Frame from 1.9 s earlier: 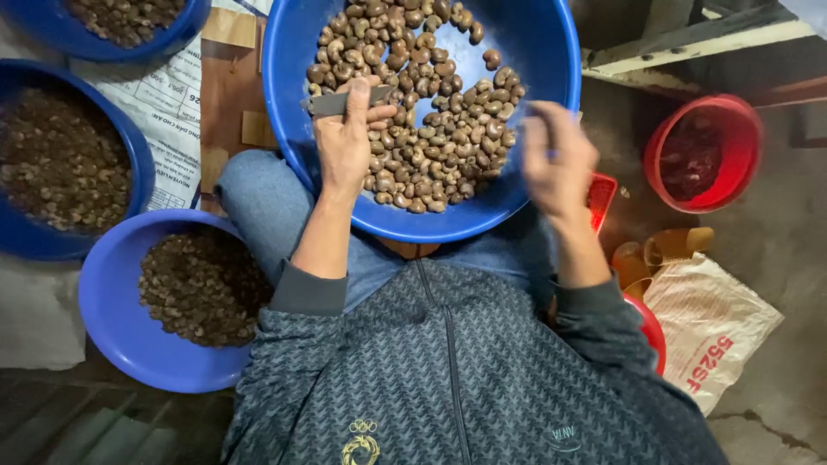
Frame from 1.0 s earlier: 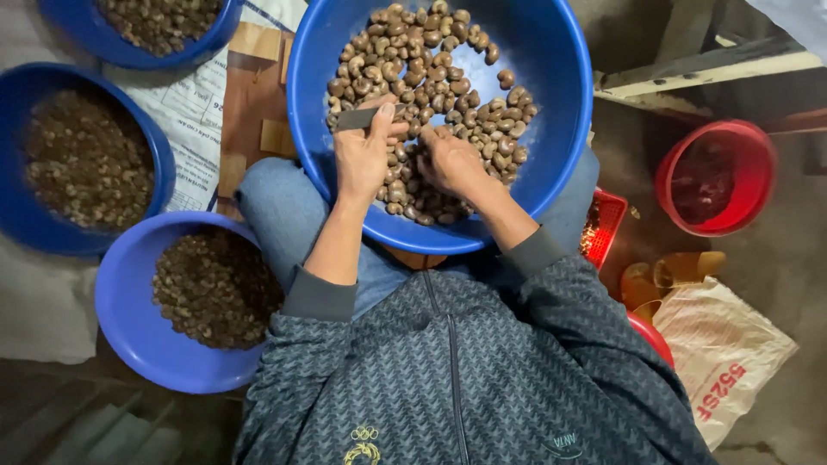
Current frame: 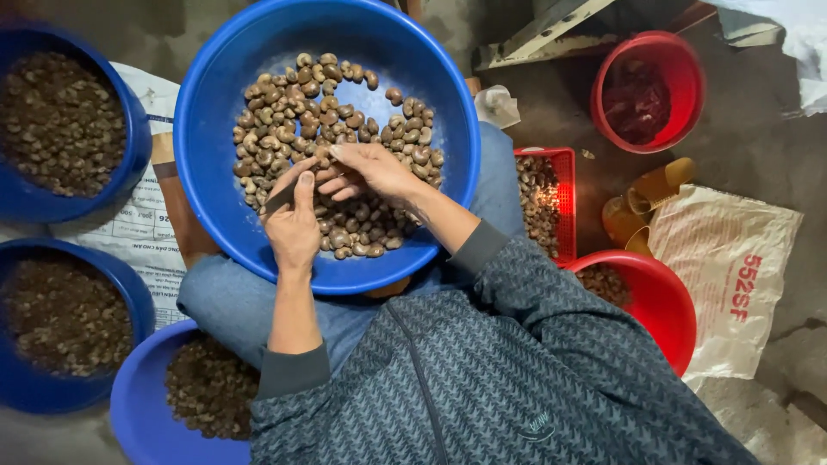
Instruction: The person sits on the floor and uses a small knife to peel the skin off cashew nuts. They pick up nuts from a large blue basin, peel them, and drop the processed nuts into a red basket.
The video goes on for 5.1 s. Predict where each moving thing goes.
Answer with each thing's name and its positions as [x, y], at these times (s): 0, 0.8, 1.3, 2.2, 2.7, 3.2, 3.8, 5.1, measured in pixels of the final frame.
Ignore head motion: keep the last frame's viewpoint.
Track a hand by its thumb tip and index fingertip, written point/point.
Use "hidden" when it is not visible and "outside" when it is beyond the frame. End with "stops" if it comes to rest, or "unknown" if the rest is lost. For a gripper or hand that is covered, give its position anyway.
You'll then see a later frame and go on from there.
brown cashew nut: [323, 154] [325, 168] [325, 170] [326, 176] [323, 173] stops
right hand: [336, 148]/[323, 151] [332, 171]/[318, 154] [332, 170]/[319, 151] [330, 180]/[326, 156] [329, 179]/[327, 157] [332, 176]/[325, 151] [328, 190]/[327, 161] [331, 171]/[326, 158]

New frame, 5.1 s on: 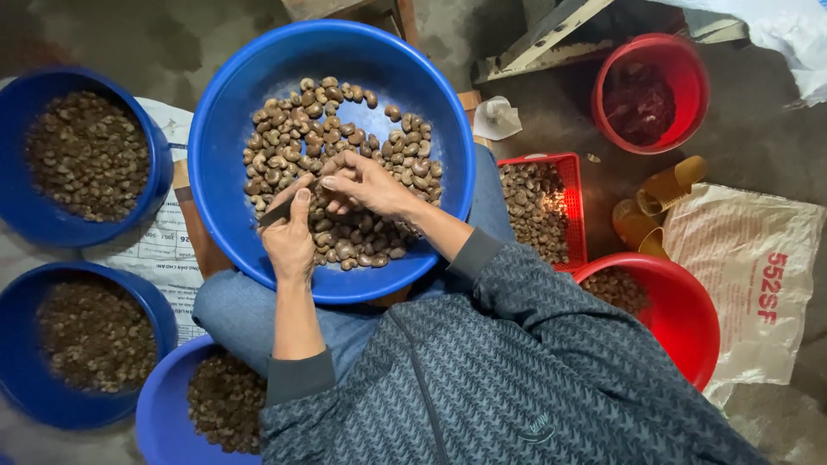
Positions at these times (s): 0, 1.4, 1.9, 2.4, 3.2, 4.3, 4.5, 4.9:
left hand: [301, 191]/[305, 181] [291, 188]/[297, 180] [298, 192]/[297, 181] [308, 194]/[311, 183] [311, 196]/[316, 187] [314, 193]/[316, 182] [313, 193]/[317, 183] [319, 195]/[322, 185]
right hand: [329, 180]/[324, 168] [511, 162]/[516, 156] [478, 154]/[476, 139] [367, 226]/[381, 210] [343, 188]/[343, 178] [343, 188]/[333, 171] stops

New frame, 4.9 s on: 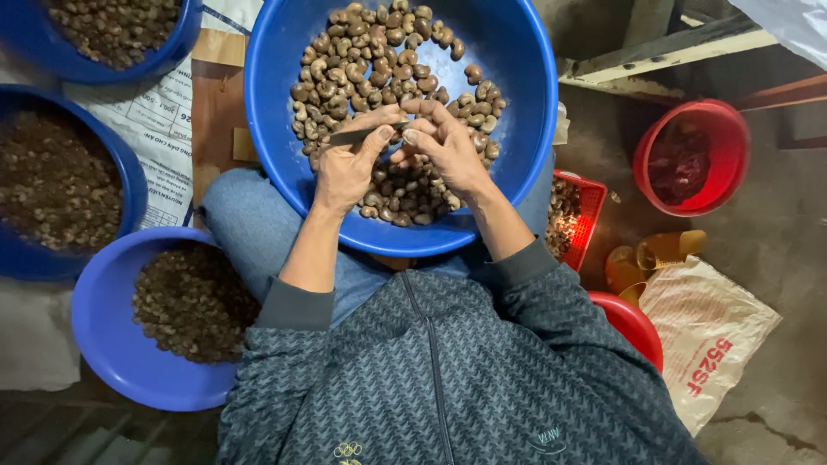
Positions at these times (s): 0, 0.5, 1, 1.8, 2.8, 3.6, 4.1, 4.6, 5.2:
small dark peeling knife: [359, 136] [354, 138] [349, 135] [357, 133] [351, 138] [346, 131] [333, 131] [337, 129] [342, 133]
left hand: [392, 129]/[398, 119] [389, 128]/[396, 116] [387, 124]/[395, 111] [392, 130]/[400, 119] [388, 127]/[394, 117] [378, 124]/[387, 115] [359, 122]/[361, 111] [362, 122]/[364, 109] [365, 129]/[374, 122]
right hand: [411, 133]/[407, 104] [415, 128]/[407, 107] [416, 126]/[407, 109] [421, 127]/[408, 117] [410, 134]/[406, 106] [422, 127]/[429, 105] [555, 188]/[563, 178] [490, 139]/[490, 121] [418, 165]/[429, 156]

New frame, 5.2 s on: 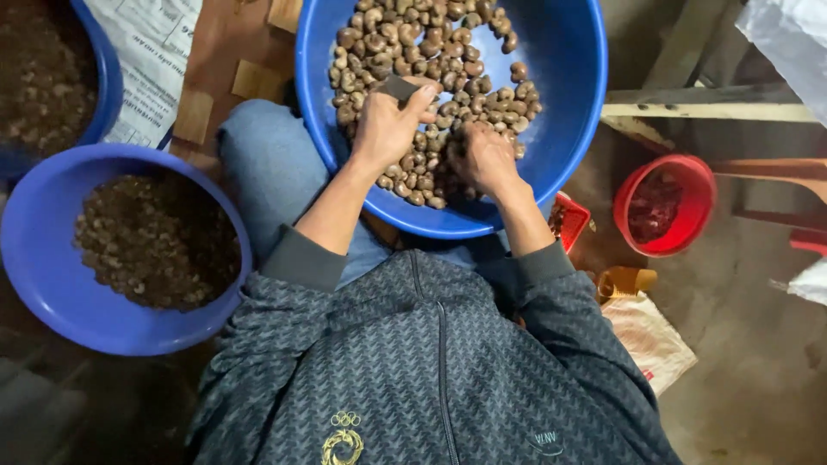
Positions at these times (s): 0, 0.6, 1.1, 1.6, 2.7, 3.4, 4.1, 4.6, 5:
small dark peeling knife: [403, 90] [414, 89] [416, 96] stops
left hand: [430, 94]/[438, 90] [444, 89]/[451, 80] [448, 98]/[454, 84] [446, 104]/[453, 92] [447, 93]/[455, 89] [452, 99]/[458, 89] [453, 98]/[460, 91] [446, 88]/[455, 85] [447, 94]/[455, 89]
right hand: [456, 148]/[468, 142] [467, 97]/[459, 78] [461, 103]/[458, 77] [452, 115]/[459, 81] [450, 115]/[466, 90] [453, 112]/[470, 99] [450, 109]/[467, 91] [462, 106]/[466, 85] [461, 105]/[465, 84]

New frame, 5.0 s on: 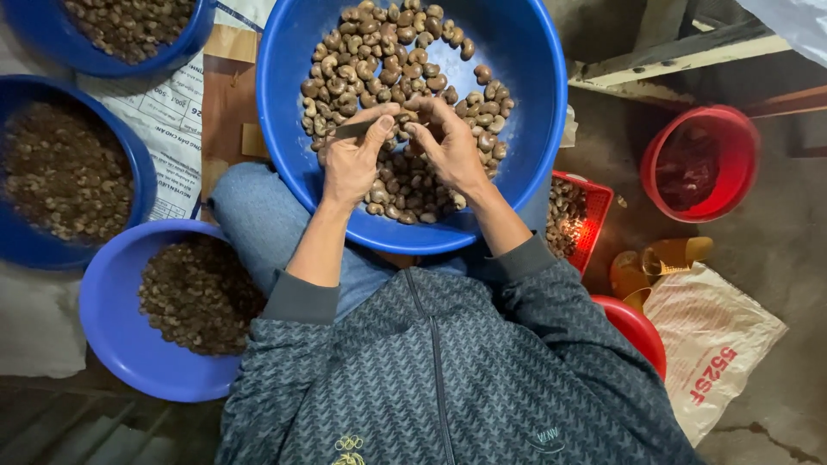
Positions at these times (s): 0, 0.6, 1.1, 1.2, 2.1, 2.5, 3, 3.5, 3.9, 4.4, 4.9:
small dark peeling knife: [363, 128] [366, 132] [360, 129] [362, 133] [350, 123] [352, 125] [342, 121] [343, 122] [342, 121] [350, 128] [352, 129]
brown cashew nut: [407, 118] [407, 124] [400, 124] [405, 125] [593, 145] [592, 221] hidden hidden hidden hidden hidden
left hand: [390, 118]/[398, 110] [396, 122]/[404, 116] [387, 116]/[396, 111] [398, 122]/[404, 115] [372, 111]/[381, 106] [374, 112]/[383, 106] [360, 108]/[369, 102] [363, 110]/[372, 103] [362, 110]/[371, 104] [377, 115]/[383, 109] [378, 114]/[382, 110]
right hand: [412, 122]/[410, 101] [404, 132]/[412, 102] [397, 136]/[408, 106] [396, 133]/[407, 103] [572, 148]/[602, 134] [578, 216]/[592, 213] [491, 125]/[496, 101] [388, 151]/[377, 142] [389, 156]/[386, 131] [403, 118]/[405, 99] [394, 125]/[395, 107]

